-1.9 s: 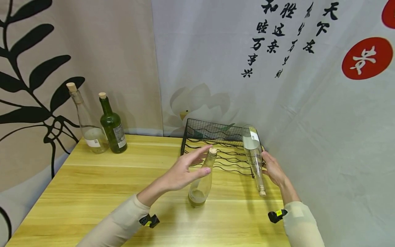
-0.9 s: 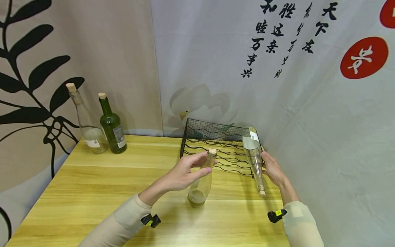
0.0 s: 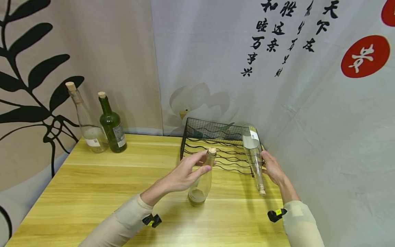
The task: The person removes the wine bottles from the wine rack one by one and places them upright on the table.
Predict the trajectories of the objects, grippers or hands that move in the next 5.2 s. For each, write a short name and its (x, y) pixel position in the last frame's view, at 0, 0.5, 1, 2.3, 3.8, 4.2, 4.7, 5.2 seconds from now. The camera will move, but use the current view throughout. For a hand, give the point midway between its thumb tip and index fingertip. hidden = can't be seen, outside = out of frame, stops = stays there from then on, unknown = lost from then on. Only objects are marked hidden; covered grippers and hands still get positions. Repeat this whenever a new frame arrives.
clear glass bottle with cork: (202, 180) (200, 178) (192, 174) (170, 157) (152, 136) (146, 132) (140, 129) (135, 127)
left hand: (210, 163) (207, 158) (198, 152) (172, 134) (152, 113) (145, 110) (138, 105) (134, 104)

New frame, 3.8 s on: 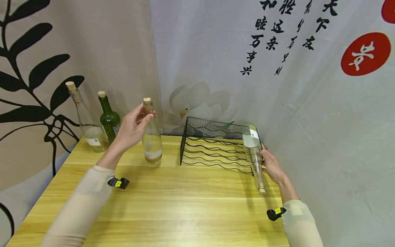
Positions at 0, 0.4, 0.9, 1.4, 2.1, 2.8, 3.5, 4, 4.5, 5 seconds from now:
clear glass bottle with cork: (151, 135) (145, 131) (139, 128) (135, 126) (133, 126) stops
left hand: (151, 112) (144, 109) (138, 105) (133, 104) (131, 103) (128, 102) (126, 99) (123, 95) (121, 89) (135, 87)

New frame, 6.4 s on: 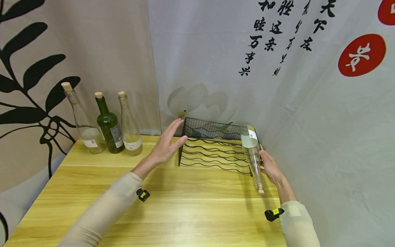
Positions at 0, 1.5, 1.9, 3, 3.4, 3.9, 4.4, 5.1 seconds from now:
left hand: (181, 128) (178, 136) stops
right hand: (254, 151) (256, 150) (255, 150) (260, 149) (263, 151) (259, 162) (254, 174) (252, 176)

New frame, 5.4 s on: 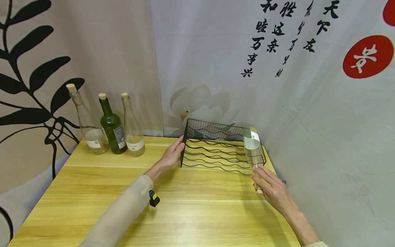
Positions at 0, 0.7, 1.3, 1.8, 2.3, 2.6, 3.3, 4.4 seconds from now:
clear glass bottle with cork: (254, 157) (255, 156) (257, 153) (257, 148) (257, 144) (258, 142) (259, 139) (263, 140)
right hand: (253, 178) (256, 176) (256, 168) (256, 162) (256, 154) (258, 150) (263, 143) (272, 139)

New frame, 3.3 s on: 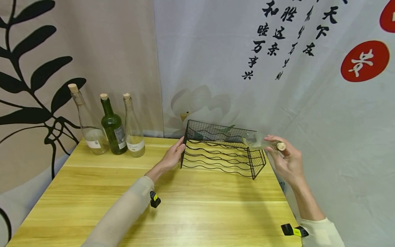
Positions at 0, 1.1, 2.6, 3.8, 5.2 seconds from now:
clear glass bottle with cork: (260, 141) (264, 141) (235, 165) (207, 183) (195, 180)
right hand: (263, 145) (274, 140) (246, 153) (207, 167) (191, 161)

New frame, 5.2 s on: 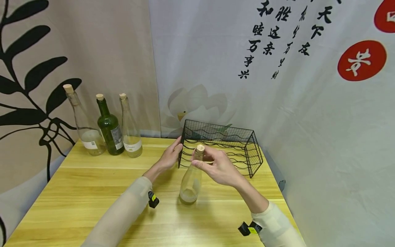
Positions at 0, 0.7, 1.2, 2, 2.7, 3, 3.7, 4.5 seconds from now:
right hand: (188, 161) (188, 160) (188, 158) (192, 153) (208, 157) (221, 151) (244, 143) (257, 146)

